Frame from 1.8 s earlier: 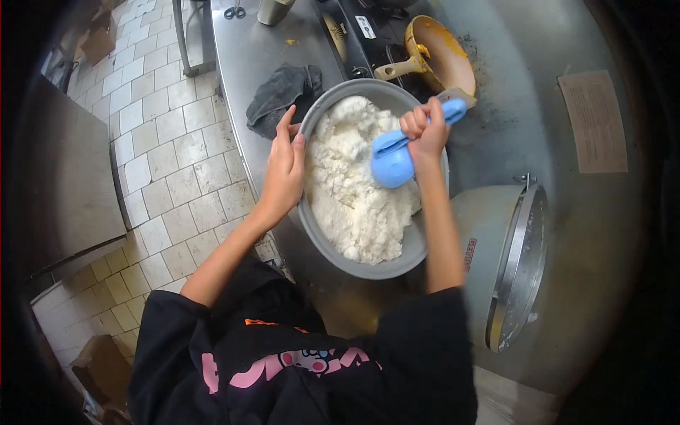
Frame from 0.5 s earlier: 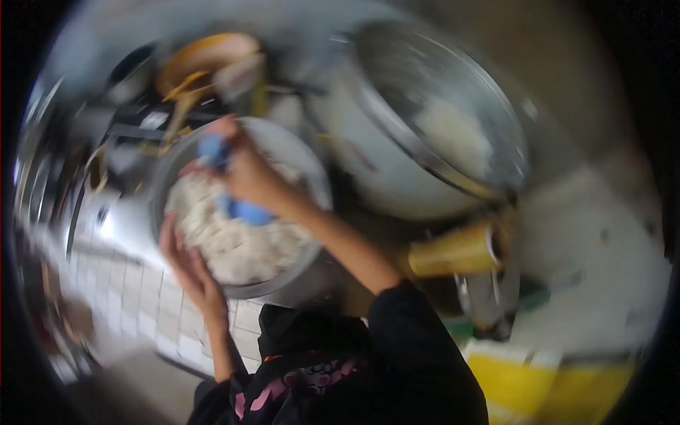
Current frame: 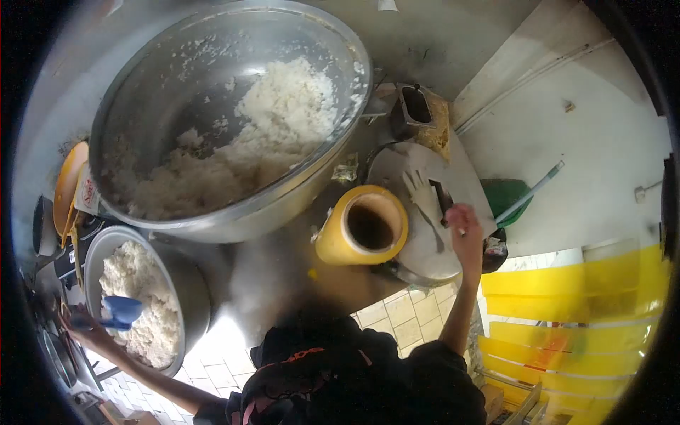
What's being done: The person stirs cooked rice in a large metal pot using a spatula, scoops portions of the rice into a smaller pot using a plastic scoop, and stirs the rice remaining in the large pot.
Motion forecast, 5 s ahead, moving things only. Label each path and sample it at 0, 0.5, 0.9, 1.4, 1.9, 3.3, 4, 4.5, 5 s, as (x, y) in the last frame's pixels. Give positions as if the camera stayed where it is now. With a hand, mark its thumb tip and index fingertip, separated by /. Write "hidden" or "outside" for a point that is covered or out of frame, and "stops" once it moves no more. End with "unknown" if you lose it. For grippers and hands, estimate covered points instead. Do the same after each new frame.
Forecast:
white rice spatula: (427, 204) (458, 191) (282, 58) (214, 164) (179, 119) (179, 119) (179, 119) (179, 119) (163, 162)
large metal pot: (228, 127) (228, 127) (215, 123) (208, 125) (187, 113) (205, 96) (170, 91) (188, 98) (188, 109)
left hand: (75, 308)/(60, 310) (108, 233)/(92, 222) (175, 249)/(126, 225) (196, 249)/(142, 225) (53, 177)/(59, 164) (193, 234)/(144, 223) (138, 218)/(123, 189) (156, 214)/(117, 195) (170, 222)/(133, 200)
right hand: (449, 220)/(455, 208) (457, 227)/(457, 231) (374, 74)/(364, 61) (262, 149)/(258, 150) (260, 16)/(266, 19) (372, 57)/(376, 60) (316, 37)/(327, 46) (137, 82)/(150, 66) (172, 159)/(181, 154)

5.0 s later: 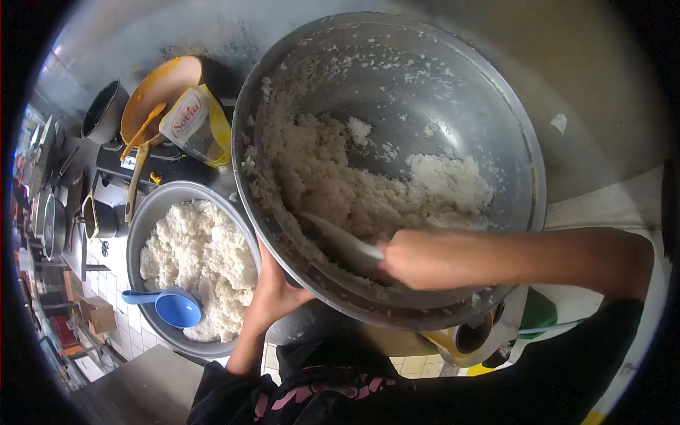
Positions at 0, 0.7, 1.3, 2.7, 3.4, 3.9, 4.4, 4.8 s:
white rice spatula: (356, 248) (412, 154) (335, 212) (324, 202) (376, 156) (437, 304) (437, 288) (432, 261)
large metal pot: (389, 170) (387, 173) (379, 177) (374, 175) (293, 195) (339, 224) (385, 180) (376, 193)
left hand: (323, 290)/(275, 226) (323, 296)/(279, 244) (319, 303)/(307, 267) (324, 305)/(315, 272) (336, 313)/(262, 238) (334, 316)/(258, 240) (336, 301)/(270, 231) (326, 304)/(306, 262)
right hand: (384, 280)/(386, 266) (441, 173)/(445, 175) (348, 220)/(362, 234) (354, 221)/(359, 223) (434, 175)/(419, 149) (490, 315)/(465, 287) (482, 300)/(476, 291) (455, 256)/(440, 249)

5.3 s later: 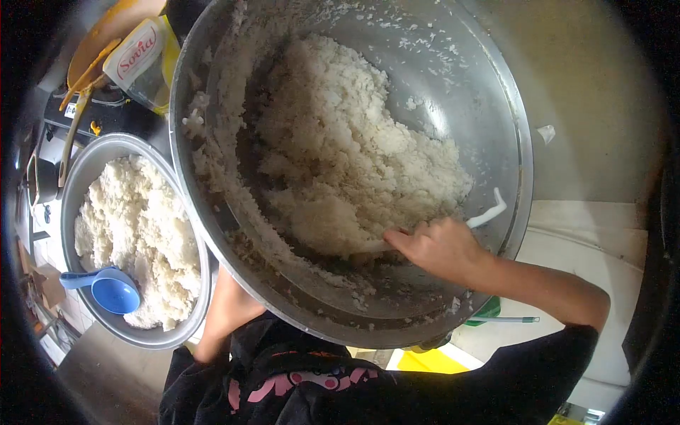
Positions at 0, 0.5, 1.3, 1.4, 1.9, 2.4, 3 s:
white rice spatula: (385, 244) (390, 209) (469, 272) (455, 267) (457, 269) (436, 272) (428, 274)
left hand: (281, 292)/(259, 244) (281, 289)/(252, 235) (279, 280)/(249, 231) (276, 281)/(248, 233) (270, 292)/(254, 253) unknown
right hand: (405, 239)/(396, 230) (388, 211)/(392, 188) (524, 269)/(502, 255) (503, 271)/(480, 257) (514, 284)/(516, 265) (466, 277)/(479, 294) (465, 295)/(470, 311)

